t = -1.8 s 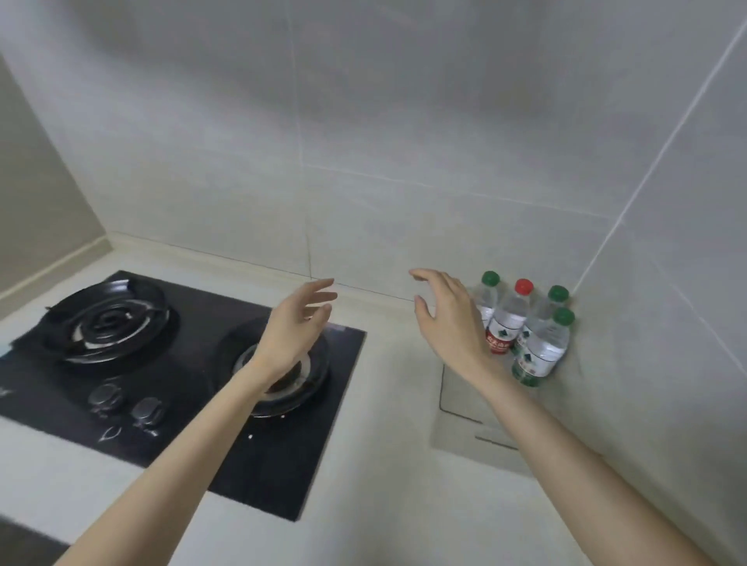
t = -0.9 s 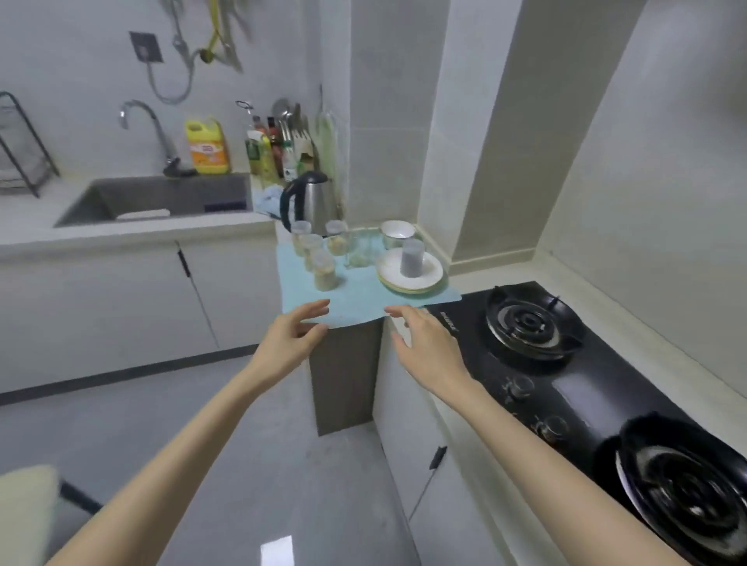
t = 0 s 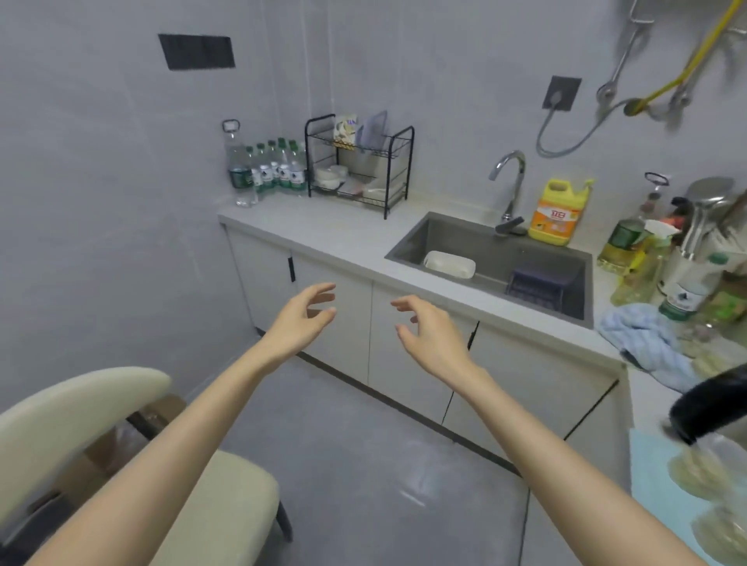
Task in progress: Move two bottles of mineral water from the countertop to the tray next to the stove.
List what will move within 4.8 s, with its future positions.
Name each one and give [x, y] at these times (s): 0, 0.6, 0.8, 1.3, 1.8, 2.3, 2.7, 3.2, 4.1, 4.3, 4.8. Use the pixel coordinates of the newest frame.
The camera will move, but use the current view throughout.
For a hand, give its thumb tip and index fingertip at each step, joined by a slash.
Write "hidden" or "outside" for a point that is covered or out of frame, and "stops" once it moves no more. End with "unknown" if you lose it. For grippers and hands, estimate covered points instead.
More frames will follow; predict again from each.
green-capped water bottle: hidden [286, 169] [286, 169] [286, 169] [286, 169] [289, 169] [290, 168] [300, 181] [315, 204] [315, 206] [322, 200]
green-capped water bottle: hidden [298, 171] [298, 171] [298, 171] [298, 171] [297, 171] [297, 169] [320, 184] [334, 205] [337, 209] [340, 205]
left hand: [334, 306]/[335, 281] [272, 206]/[272, 193] [266, 182]/[266, 171] [270, 155]/[268, 147] [280, 144]/[277, 134] [285, 149]/[286, 143] [286, 150]/[286, 144] [296, 156]/[298, 151] [309, 195]/[310, 184] [311, 200]/[311, 188] [318, 191]/[318, 184]
right hand: [400, 323]/[393, 301] [311, 205]/[306, 194] [302, 183]/[298, 174] [295, 158]/[293, 151] [295, 150]/[295, 142] [291, 152]/[293, 146] [291, 149]/[295, 144] [312, 162]/[315, 157] [319, 197]/[331, 185] [319, 201]/[329, 196] [322, 191]/[336, 190]

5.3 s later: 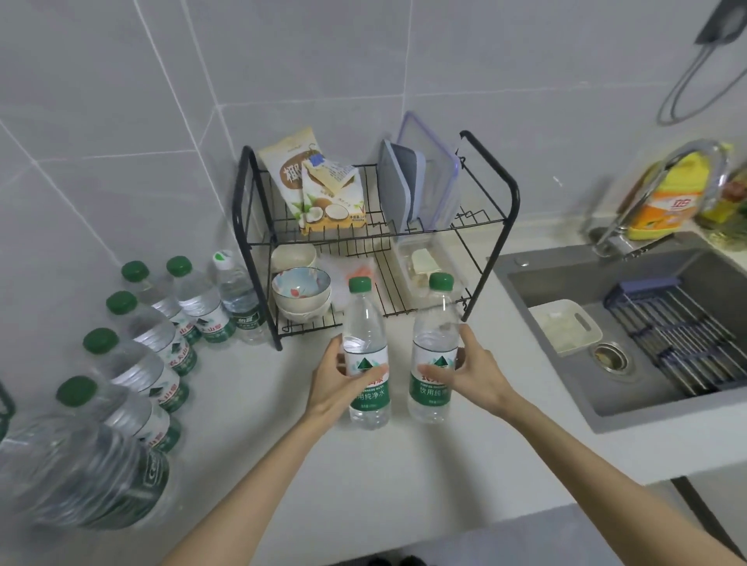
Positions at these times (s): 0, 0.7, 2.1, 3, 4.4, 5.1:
green-capped water bottle: [366, 354] [553, 381] outside hidden hidden hidden
green-capped water bottle: [434, 349] [651, 440] hidden hidden hidden hidden
left hand: [385, 371]/[362, 343] [587, 423]/[563, 364] outside unknown
right hand: [420, 368]/[439, 336] [631, 457]/[671, 429] unknown

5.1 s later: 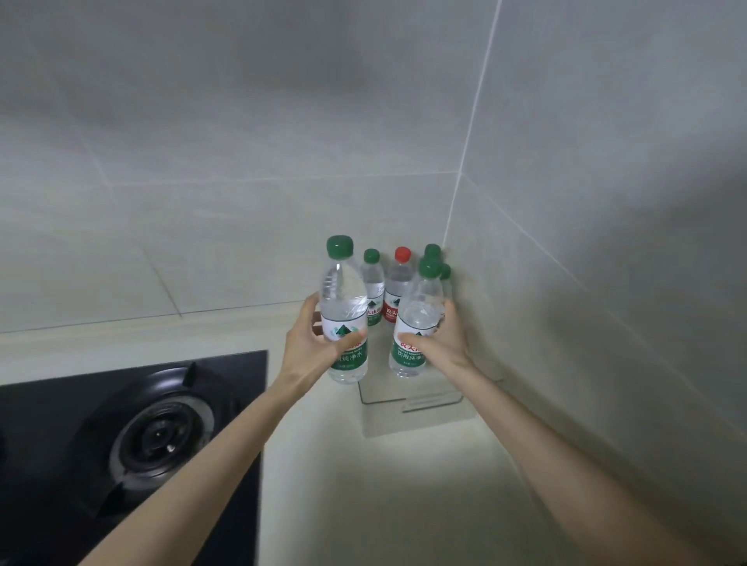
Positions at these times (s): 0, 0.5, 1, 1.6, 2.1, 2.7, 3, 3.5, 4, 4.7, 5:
green-capped water bottle: [344, 312] [352, 308] [360, 310] [356, 309] [357, 310] [375, 311] [412, 313] [447, 335] [442, 329] [449, 329] [449, 329]
green-capped water bottle: [418, 319] [404, 340] [403, 345] [404, 306] stops
left hand: [365, 333]/[332, 293] [370, 334]/[344, 295] [377, 342]/[350, 295] [373, 342]/[348, 293] [373, 343]/[350, 291] [377, 361]/[360, 307] [369, 372]/[350, 333] [368, 373]/[351, 332] [367, 373]/[353, 335] [307, 353]/[302, 320] [189, 446]/[180, 401]
right hand: [397, 341]/[424, 307] [392, 362]/[409, 327] [400, 329]/[405, 305] [400, 286]/[404, 273] [408, 284]/[407, 269] [383, 274]/[385, 253] [416, 281]/[421, 264] [452, 312]/[461, 306] [448, 305]/[460, 285] [400, 326]/[390, 293] [285, 388]/[263, 357]

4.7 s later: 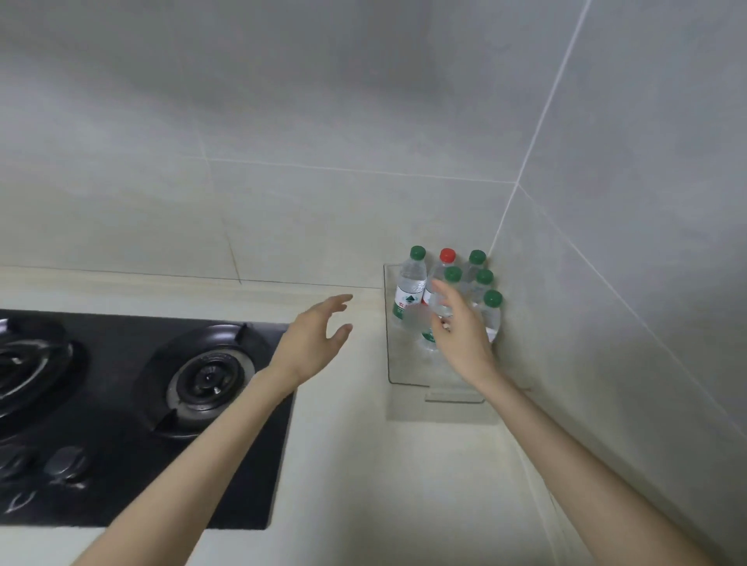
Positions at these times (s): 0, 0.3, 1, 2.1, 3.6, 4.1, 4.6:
left hand: [348, 323]/[348, 294] [241, 379]/[239, 341] outside unknown
right hand: [435, 315]/[430, 283] [325, 348]/[311, 318] outside unknown

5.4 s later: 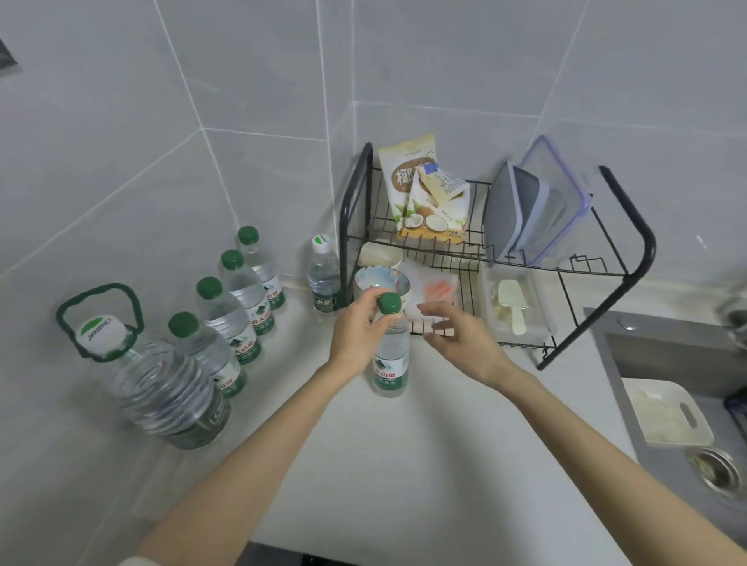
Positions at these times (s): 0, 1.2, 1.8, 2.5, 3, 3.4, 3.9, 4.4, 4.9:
green-capped water bottle: [390, 345] [432, 343] [432, 341] [431, 347] [426, 346] [433, 354] [539, 414] outside hidden
small white-capped water bottle: [324, 279] [325, 280] [324, 302] [398, 347] [390, 346] [395, 343] [495, 375] outside outside
left hand: [401, 316]/[391, 294] [342, 268]/[322, 252] [332, 271]/[326, 276] [412, 318]/[404, 308] [409, 375]/[386, 330] [415, 368]/[393, 330] [510, 413]/[502, 359] outside unknown
right hand: [428, 334]/[419, 308] [426, 315]/[440, 311] [426, 315]/[441, 310] [428, 342]/[431, 316] [421, 368]/[433, 328] [421, 372]/[437, 339] [528, 420]/[552, 403] outside unknown

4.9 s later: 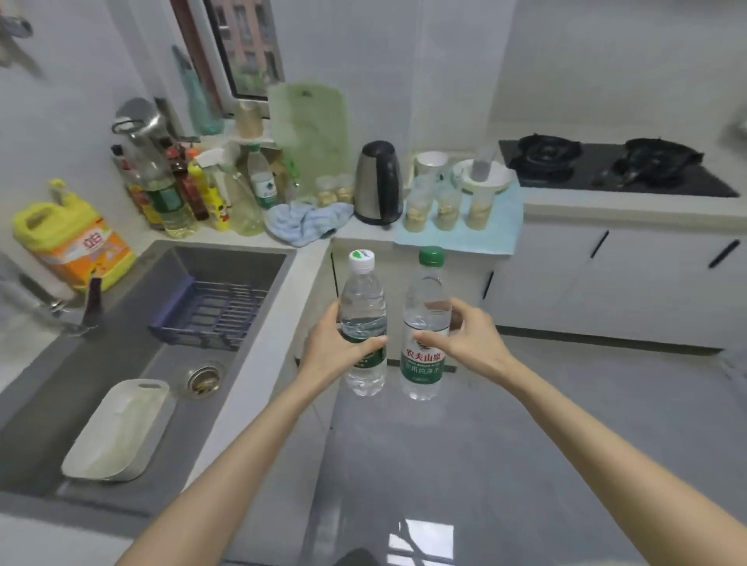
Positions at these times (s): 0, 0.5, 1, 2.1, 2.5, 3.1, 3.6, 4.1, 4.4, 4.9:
green-capped water bottle: [426, 324] [555, 243] [684, 210] outside outside outside outside outside outside outside
small white-capped water bottle: [363, 323] [503, 224] [629, 184] outside outside outside outside outside outside outside
left hand: [390, 341]/[361, 306] [521, 238]/[506, 214] [642, 197]/[635, 176] outside outside outside outside outside outside outside
right hand: [414, 335]/[427, 307] [543, 246]/[555, 235] [670, 211]/[688, 207] outside outside outside outside outside outside outside

